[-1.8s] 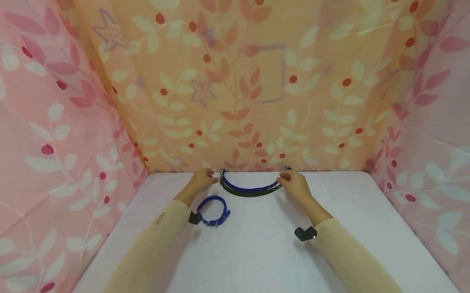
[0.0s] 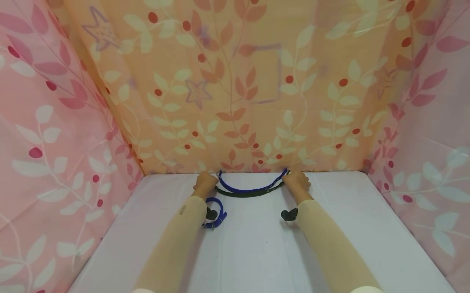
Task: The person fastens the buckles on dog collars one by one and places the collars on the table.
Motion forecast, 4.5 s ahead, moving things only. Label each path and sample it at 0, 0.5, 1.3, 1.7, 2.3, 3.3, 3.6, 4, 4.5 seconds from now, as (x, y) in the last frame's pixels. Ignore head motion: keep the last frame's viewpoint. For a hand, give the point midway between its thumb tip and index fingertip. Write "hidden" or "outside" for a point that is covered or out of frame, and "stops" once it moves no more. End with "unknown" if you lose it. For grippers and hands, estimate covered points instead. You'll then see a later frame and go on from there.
dark green dog collar: (248, 195) (251, 197) (249, 223) (257, 238) (252, 232) (246, 235) (246, 232) (254, 243) (255, 247)
left hand: (213, 183) (211, 177) (205, 194) (225, 215) (239, 227) (246, 225) (248, 226) (256, 237) (259, 248)
right hand: (287, 180) (290, 175) (289, 183) (275, 207) (259, 228) (249, 228) (250, 231) (259, 224) (290, 205)

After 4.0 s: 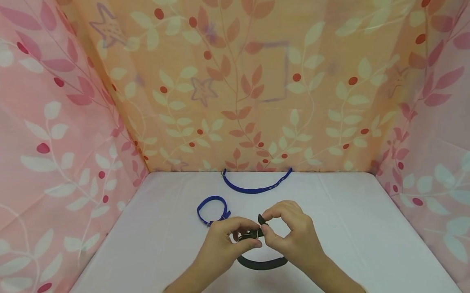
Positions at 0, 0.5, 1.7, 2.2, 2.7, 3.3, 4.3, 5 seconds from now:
dark green dog collar: (258, 244) (259, 248) (249, 241) (248, 243) (247, 242) (245, 229) (249, 232) (259, 229)
left hand: (261, 238) (264, 249) (255, 236) (255, 237) (254, 236) (243, 224) (235, 216) (230, 210)
right hand: (264, 225) (296, 207) (263, 232) (259, 234) (255, 234) (256, 229) (262, 235) (259, 230)

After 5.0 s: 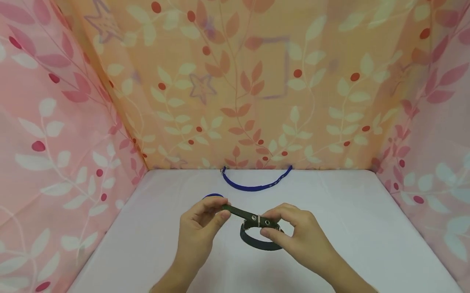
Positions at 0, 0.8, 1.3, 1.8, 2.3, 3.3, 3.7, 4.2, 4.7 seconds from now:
left hand: (230, 210) (249, 224) (247, 223) (249, 226) (251, 229) (251, 226) (250, 225) (255, 228) (249, 223)
right hand: (259, 230) (260, 225) (262, 222) (263, 223) (262, 225) (262, 222) (259, 222) (260, 220) (259, 226)

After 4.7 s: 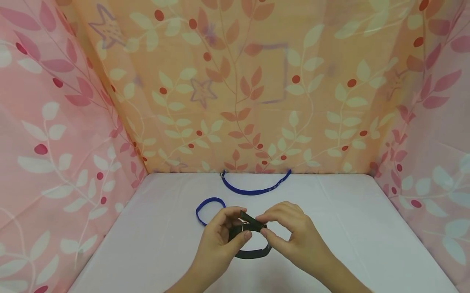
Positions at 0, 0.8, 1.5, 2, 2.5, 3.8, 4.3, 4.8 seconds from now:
dark green dog collar: (250, 234) (249, 234) (246, 234) (245, 239) (246, 241) (248, 227) (253, 221) (253, 213)
left hand: (249, 225) (249, 231) (247, 230) (250, 233) (252, 234) (236, 226) (230, 221) (234, 208)
right hand: (258, 228) (260, 226) (261, 229) (265, 235) (262, 235) (269, 231) (277, 223) (277, 220)

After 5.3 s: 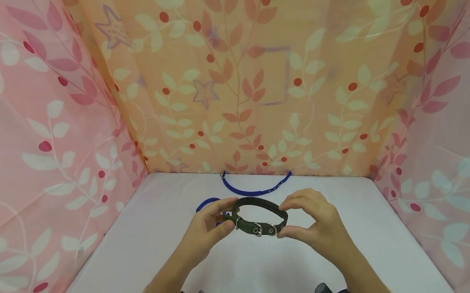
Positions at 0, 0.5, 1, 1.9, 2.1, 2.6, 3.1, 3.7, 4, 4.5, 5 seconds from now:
dark green dog collar: (258, 217) (259, 207) (260, 203) (259, 212) (259, 214) stops
left hand: (236, 211) (238, 208) (242, 205) (245, 212) (247, 215) (247, 219) (246, 219) (240, 196) (232, 182) (223, 175) (224, 178)
right hand: (278, 224) (279, 207) (277, 202) (272, 212) (272, 217) (272, 220) (272, 219) (279, 199) (283, 186) (284, 178) (282, 180)

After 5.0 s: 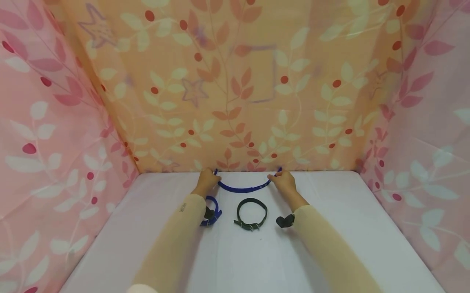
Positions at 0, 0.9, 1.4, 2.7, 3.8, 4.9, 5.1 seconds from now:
blue dog collar: (245, 190) (244, 192) (243, 191) (246, 240) (249, 230) (253, 241) (253, 238)
left hand: (216, 176) (215, 175) (210, 164) (225, 208) (239, 222) (245, 225) (246, 226)
right hand: (272, 176) (269, 180) (271, 170) (270, 220) (262, 229) (251, 228) (250, 230)

